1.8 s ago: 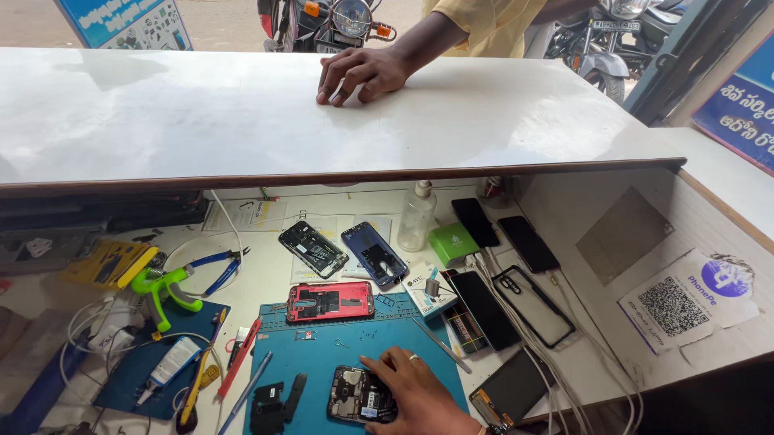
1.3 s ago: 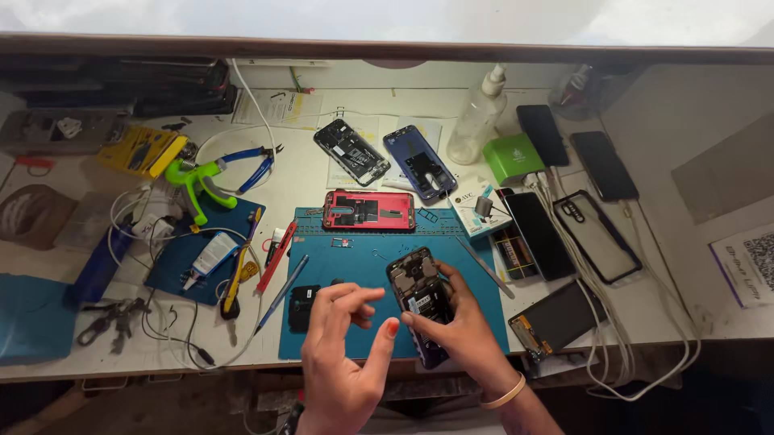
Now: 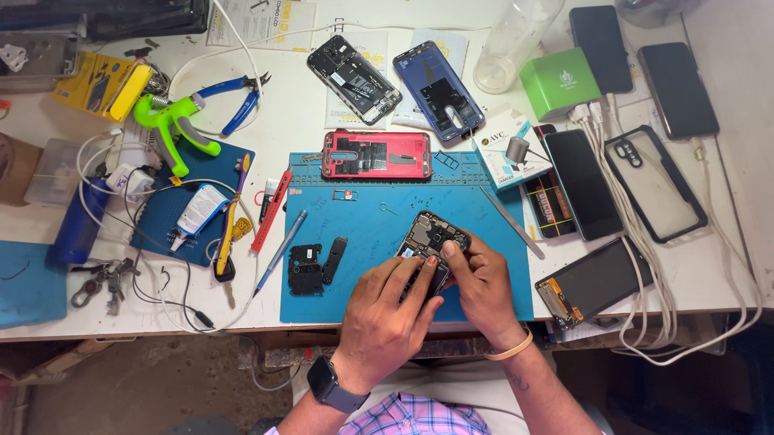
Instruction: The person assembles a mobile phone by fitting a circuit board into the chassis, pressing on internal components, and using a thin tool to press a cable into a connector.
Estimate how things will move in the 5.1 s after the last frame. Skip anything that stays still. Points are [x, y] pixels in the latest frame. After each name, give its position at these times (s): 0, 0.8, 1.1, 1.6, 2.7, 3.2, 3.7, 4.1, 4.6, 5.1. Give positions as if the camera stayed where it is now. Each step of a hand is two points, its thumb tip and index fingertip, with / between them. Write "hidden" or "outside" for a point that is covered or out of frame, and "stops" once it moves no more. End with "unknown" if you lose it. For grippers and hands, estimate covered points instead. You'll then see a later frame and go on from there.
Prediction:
opened phone with exposed circuit board and battery: [423, 262] [416, 265] [417, 265] [418, 264] [420, 266] [421, 264] [419, 266] [420, 264] [420, 269] [414, 280]
left hand: [437, 299]/[430, 261] [436, 289]/[429, 255] [437, 291]/[431, 255] [432, 311]/[424, 269] [434, 300]/[432, 254] [433, 299]/[433, 252] [435, 304]/[432, 256] [431, 314]/[421, 270] [414, 291]/[399, 245] [418, 267]/[416, 248]
right hand: [448, 245]/[434, 237] [443, 241]/[431, 243] [443, 242]/[430, 244] [446, 243]/[429, 238] [447, 244]/[430, 242] [448, 243]/[429, 245] [449, 245]/[430, 242] [442, 257]/[431, 233] [431, 275]/[433, 236] [430, 271]/[427, 244]

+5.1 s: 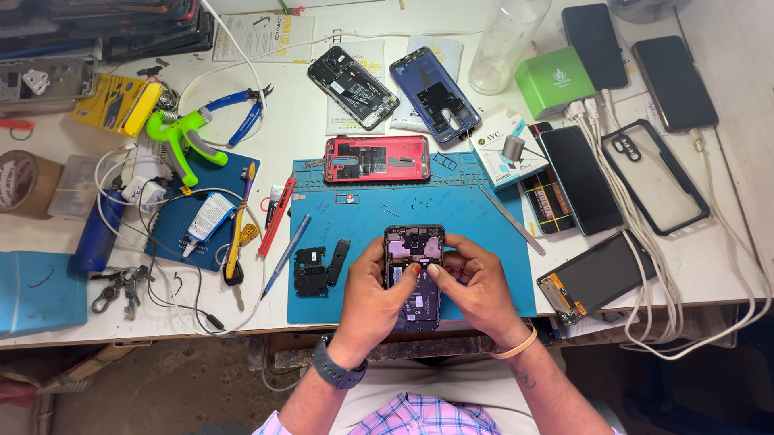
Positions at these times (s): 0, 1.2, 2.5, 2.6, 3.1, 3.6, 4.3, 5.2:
left hand: [418, 265]/[416, 247] [419, 261]/[414, 246] [419, 261]/[413, 247] [419, 262]/[414, 246] [420, 259]/[415, 245] [424, 262]/[417, 249] [433, 274]/[423, 252] [429, 272]/[419, 255]
right hand: [431, 269]/[428, 243] [429, 270]/[425, 244] [423, 279]/[425, 243] [424, 277]/[425, 245] [424, 275]/[426, 244] [435, 268]/[431, 249] [444, 269]/[444, 254] [442, 275]/[441, 252]

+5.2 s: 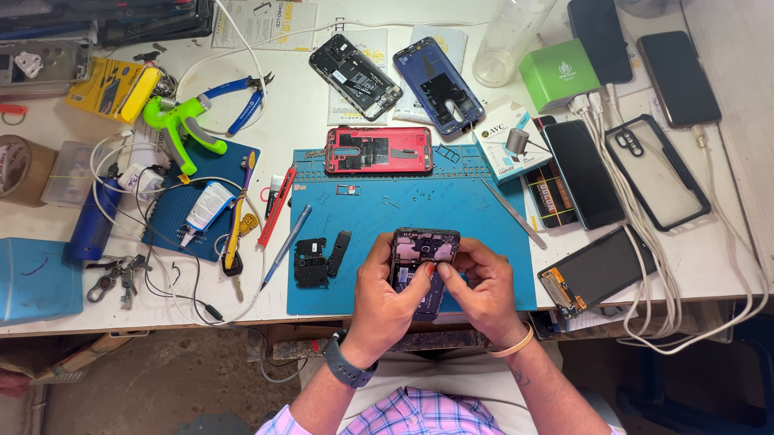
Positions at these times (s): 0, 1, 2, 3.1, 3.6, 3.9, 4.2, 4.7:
opened phone with exposed circuit board and battery: [421, 274] [420, 269] [419, 270] [428, 248] [427, 249] [427, 249] [426, 244] [428, 243]
left hand: [429, 265]/[420, 248] [427, 252]/[422, 233] [425, 254]/[419, 236] [429, 275]/[433, 241] [425, 278]/[423, 274] [428, 274]/[425, 271] [432, 262]/[430, 250] [441, 282]/[441, 249]
right hand: [441, 269]/[441, 246] [437, 253]/[437, 240] [445, 258]/[436, 236] [446, 260]/[452, 235] [447, 263]/[455, 242] [447, 262]/[455, 244] [447, 260]/[454, 231] [463, 257]/[461, 196]

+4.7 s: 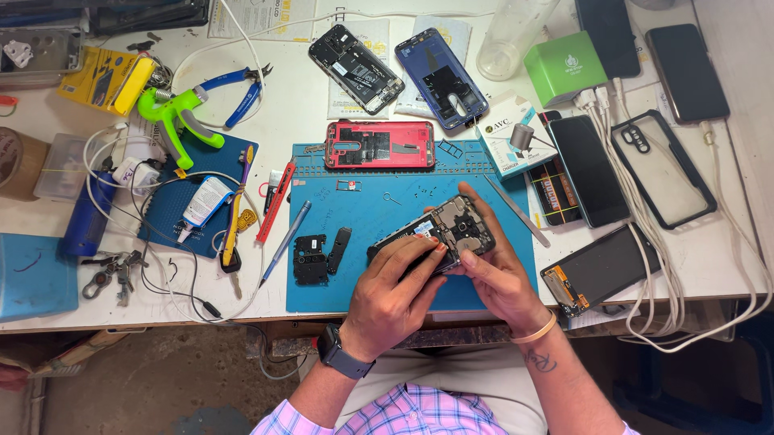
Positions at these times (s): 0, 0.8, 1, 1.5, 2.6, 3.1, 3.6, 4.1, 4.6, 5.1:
left hand: [442, 279]/[443, 247] [430, 281]/[432, 248] stops
right hand: [464, 255]/[462, 192] [438, 276]/[451, 209] [437, 275]/[451, 210] [437, 274]/[451, 210] [438, 270]/[451, 207] [437, 272]/[452, 208] [437, 275]/[451, 210] [435, 277]/[449, 211] [434, 277]/[448, 208] [435, 278]/[446, 204]

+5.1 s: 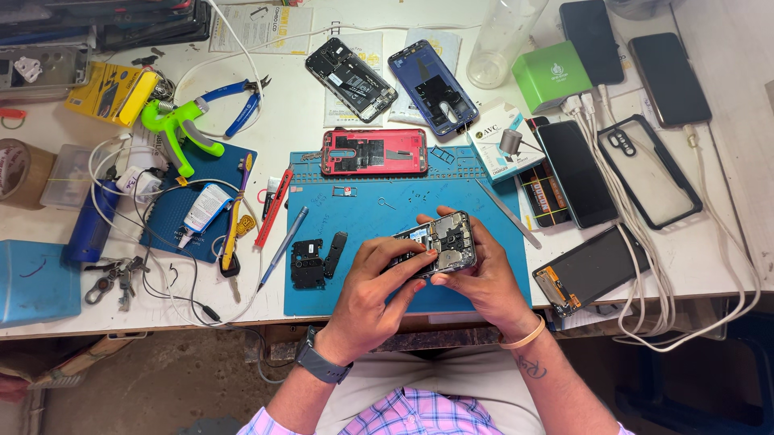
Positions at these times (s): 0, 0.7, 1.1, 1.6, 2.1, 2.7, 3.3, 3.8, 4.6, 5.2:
opened phone with exposed circuit board and battery: [422, 248] [419, 248] [446, 245] [431, 239] [418, 251] [414, 237] [412, 236] [414, 258] stops
left hand: [422, 286]/[432, 254] [420, 283]/[431, 250] [414, 275]/[411, 241] [401, 268]/[395, 239] [413, 242]/[412, 231] [408, 220]/[406, 207] [407, 217]/[407, 208] [406, 237]/[415, 231] [413, 239]/[418, 228] [406, 236]/[415, 228]
right hand: [429, 281]/[439, 210] [428, 278]/[437, 207] [479, 231]/[443, 204] [467, 205]/[411, 204] [432, 233]/[418, 212] [427, 221]/[412, 198] [426, 221]/[412, 202] [425, 230]/[405, 224] [427, 229]/[405, 218] [427, 227]/[406, 216]

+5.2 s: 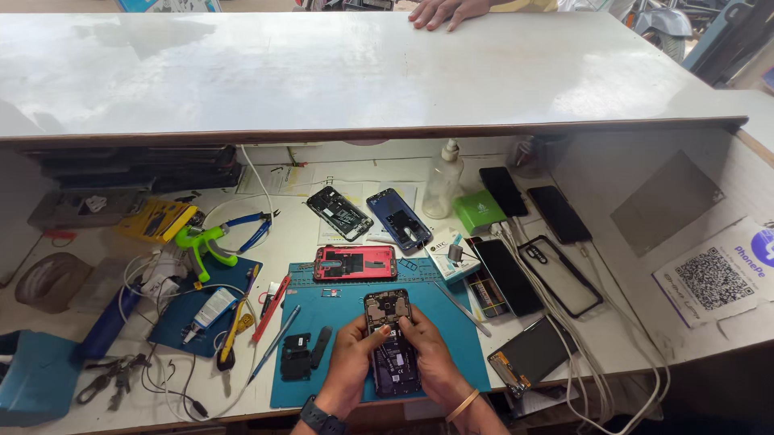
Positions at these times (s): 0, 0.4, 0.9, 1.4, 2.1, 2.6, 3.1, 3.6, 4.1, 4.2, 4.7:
opened phone with exposed circuit board and battery: [393, 342] [393, 342] [390, 340] [394, 339] [396, 340] [394, 335] [395, 333] [394, 330] stops
left hand: [387, 329]/[394, 322] [381, 328]/[390, 321] [387, 328]/[387, 316] [379, 330]/[385, 316] [392, 325]/[392, 315] [393, 320]/[396, 313] [394, 319]/[394, 311] [392, 314]/[394, 308] [394, 308]/[396, 299] [395, 306]/[396, 298] [393, 313]/[391, 299]
right hand: [403, 317]/[387, 311] [405, 316]/[387, 305] [407, 322]/[389, 303] [411, 320]/[395, 300] [408, 322]/[394, 302] [418, 317]/[394, 296] [407, 321]/[395, 291] [401, 322]/[400, 289] [403, 320]/[401, 291] [404, 320]/[401, 291] [401, 313]/[393, 298]

